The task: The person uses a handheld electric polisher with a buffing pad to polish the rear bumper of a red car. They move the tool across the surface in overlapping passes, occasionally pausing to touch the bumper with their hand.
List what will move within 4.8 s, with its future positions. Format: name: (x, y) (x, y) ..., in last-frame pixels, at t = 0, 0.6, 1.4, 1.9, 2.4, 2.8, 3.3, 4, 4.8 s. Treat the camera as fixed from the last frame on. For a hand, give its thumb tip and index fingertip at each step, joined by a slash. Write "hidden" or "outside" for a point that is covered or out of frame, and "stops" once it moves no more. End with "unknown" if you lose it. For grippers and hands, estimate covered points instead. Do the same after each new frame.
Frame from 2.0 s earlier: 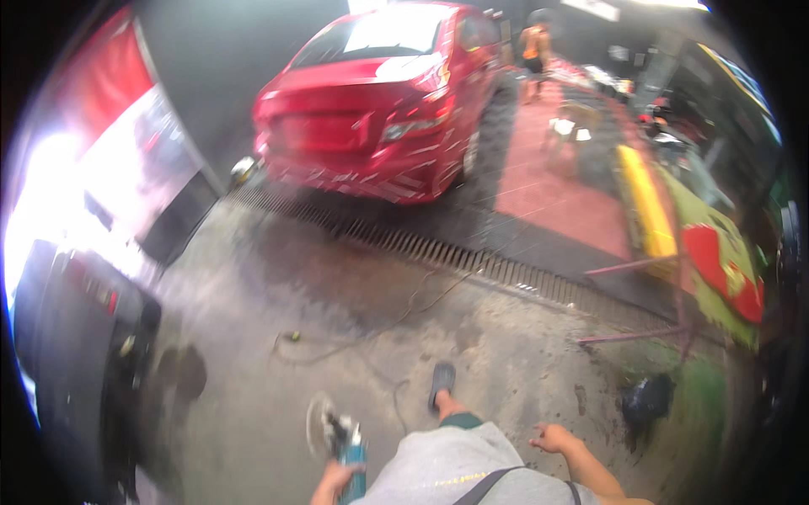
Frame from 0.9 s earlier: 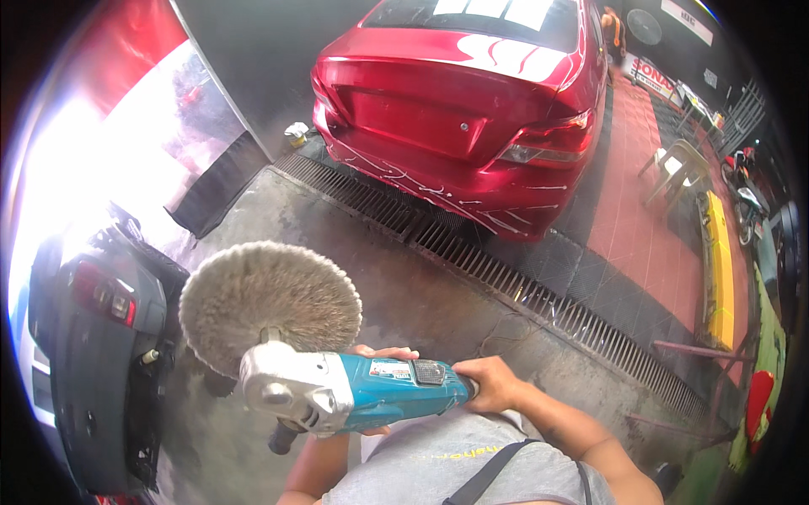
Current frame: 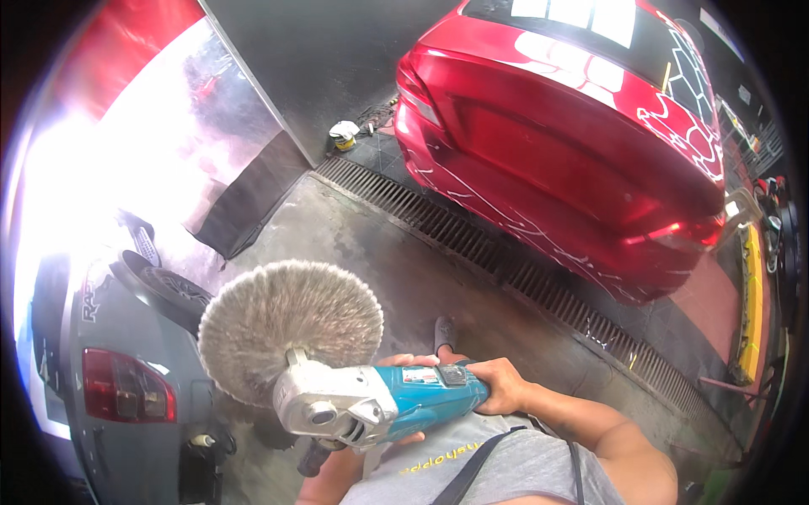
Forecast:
teal electric polisher with wool buffing pad: (359, 399) (289, 173) (396, 210) (407, 188) (370, 137) (400, 163) (386, 148) (395, 165) (382, 179)
left hand: (420, 436)/(403, 352) (261, 196)/(256, 180) (367, 193)/(373, 193) (382, 166)/(392, 166) (344, 125)/(352, 123) (375, 145)/(384, 147) (359, 133)/(369, 130) (366, 147)/(376, 146) (349, 152)/(359, 150)
right hand: (462, 400)/(457, 380) (358, 212)/(363, 197) (368, 259)/(356, 266) (366, 241)/(352, 240) (343, 185)/(337, 197) (366, 215)/(350, 225) (359, 201)/(349, 210) (365, 216)/(361, 229) (346, 218)/(355, 225)

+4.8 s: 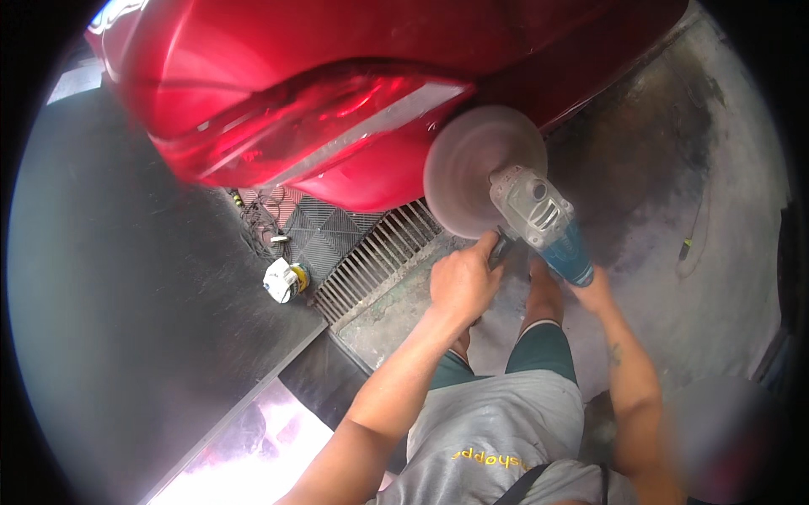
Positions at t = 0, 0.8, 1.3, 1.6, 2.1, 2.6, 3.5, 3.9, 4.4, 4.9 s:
teal electric polisher with wool buffing pad: (531, 208) (485, 197) (401, 222) (512, 176) (431, 207) (432, 203) (417, 215) (420, 220) (388, 213) (437, 212)
left hand: (499, 264)/(492, 243) (442, 268)/(440, 243) (380, 269)/(365, 261) (480, 237)/(477, 222) (416, 254)/(401, 243) (415, 254)/(399, 244) (406, 246)/(392, 237) (414, 239)/(411, 231) (383, 239)/(376, 231) (444, 228)/(443, 222)
right hand: (564, 279)/(570, 265) (488, 261)/(496, 244) (474, 263)/(471, 235) (515, 229)/(504, 215) (493, 245)/(489, 214) (473, 238)/(480, 213) (492, 232)/(487, 207) (498, 247)/(490, 219) (496, 256)/(492, 227) (530, 238)/(511, 212)

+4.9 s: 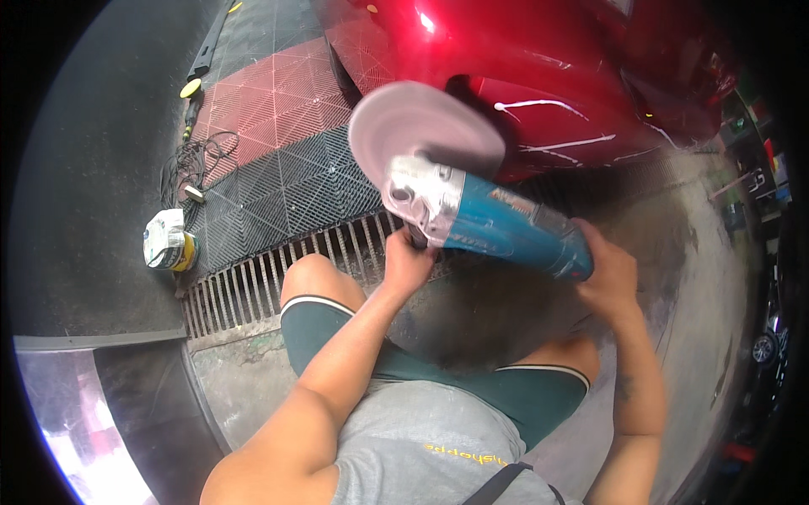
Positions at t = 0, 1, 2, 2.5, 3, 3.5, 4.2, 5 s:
teal electric polisher with wool buffing pad: (447, 199) (410, 170) (407, 164) (391, 183) (319, 124) (428, 198) (390, 163) (388, 189)
left hand: (434, 240)/(435, 232) (396, 214)/(398, 207) (362, 207)/(361, 199) (359, 220)/(355, 215) (299, 164)/(301, 165) (385, 235)/(382, 224) (365, 199)/(354, 191) (358, 221)/(349, 215)
right hand: (580, 272)/(575, 219) (553, 292)/(568, 213) (520, 290)/(539, 228) (509, 297)/(526, 236) (461, 268)/(484, 185) (520, 314)/(544, 251) (506, 300)/(533, 225) (495, 310)/(515, 244)

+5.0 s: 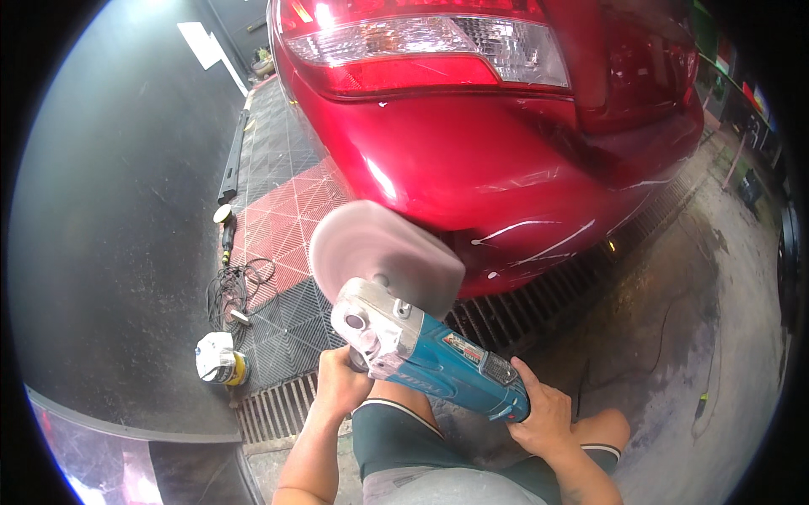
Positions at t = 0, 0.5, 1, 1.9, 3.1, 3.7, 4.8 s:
teal electric polisher with wool buffing pad: (399, 331) (399, 337) (357, 398) (426, 327) (426, 351) (455, 397) (471, 397)
left hand: (379, 359)/(373, 353) (381, 360)/(376, 359) (356, 414)/(343, 402) (412, 354)/(408, 351) (423, 380)/(417, 381) (443, 411)/(438, 401) (451, 416)/(443, 416)
right hand: (507, 414)/(515, 358) (501, 415)/(515, 358) (476, 453)/(481, 393) (536, 418)/(558, 349) (529, 418)/(543, 358) (527, 464)/(540, 426) (440, 259)/(399, 211)

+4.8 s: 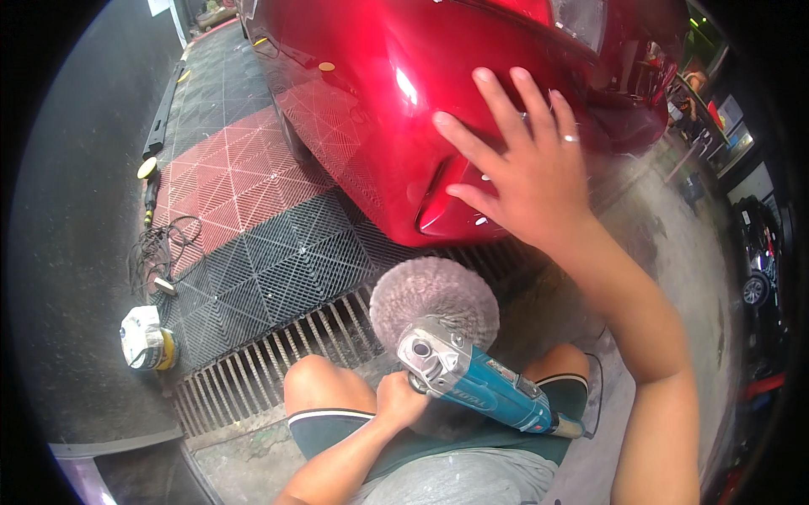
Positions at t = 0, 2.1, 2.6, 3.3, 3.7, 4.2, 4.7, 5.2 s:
right hand: (462, 191)/(438, 121) (431, 181)/(394, 108) (544, 351)/(551, 343) (522, 389)/(541, 337) (449, 217)/(526, 159) (432, 230)/(453, 143) (424, 203)/(409, 114) (445, 241)/(436, 180)

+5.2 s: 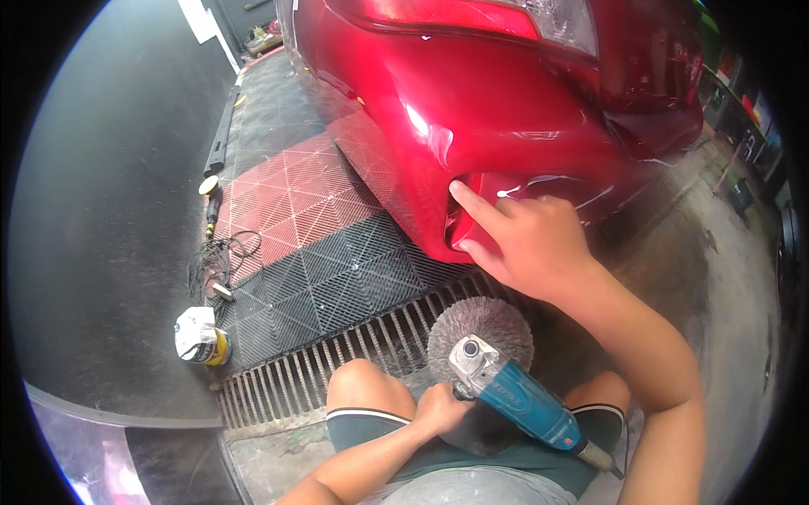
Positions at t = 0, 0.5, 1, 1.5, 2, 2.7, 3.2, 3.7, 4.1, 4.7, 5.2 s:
teal electric polisher with wool buffing pad: (488, 369) (497, 369) (484, 353) (483, 328) (523, 262) (481, 250) (467, 256) (460, 287) (457, 282) (434, 282) (554, 259)
left hand: (473, 401)/(455, 401) (479, 392)/(467, 392) (473, 387)/(462, 386) (466, 377)/(446, 365) (486, 338)/(474, 316) (462, 306)/(449, 293) (450, 298)/(437, 289) (447, 318)/(436, 308) (447, 312)/(432, 306) (426, 309)/(412, 305) (528, 322)/(521, 295)
right hand: (475, 243)/(464, 190) (533, 319)/(530, 320) (588, 423)/(598, 395) (580, 412)/(585, 385) (621, 377)/(612, 355) (604, 368)/(611, 345) (597, 372)/(608, 342) (580, 383)/(598, 350) (578, 381)/(597, 347) (560, 381)/(581, 342) (588, 352)/(594, 330)

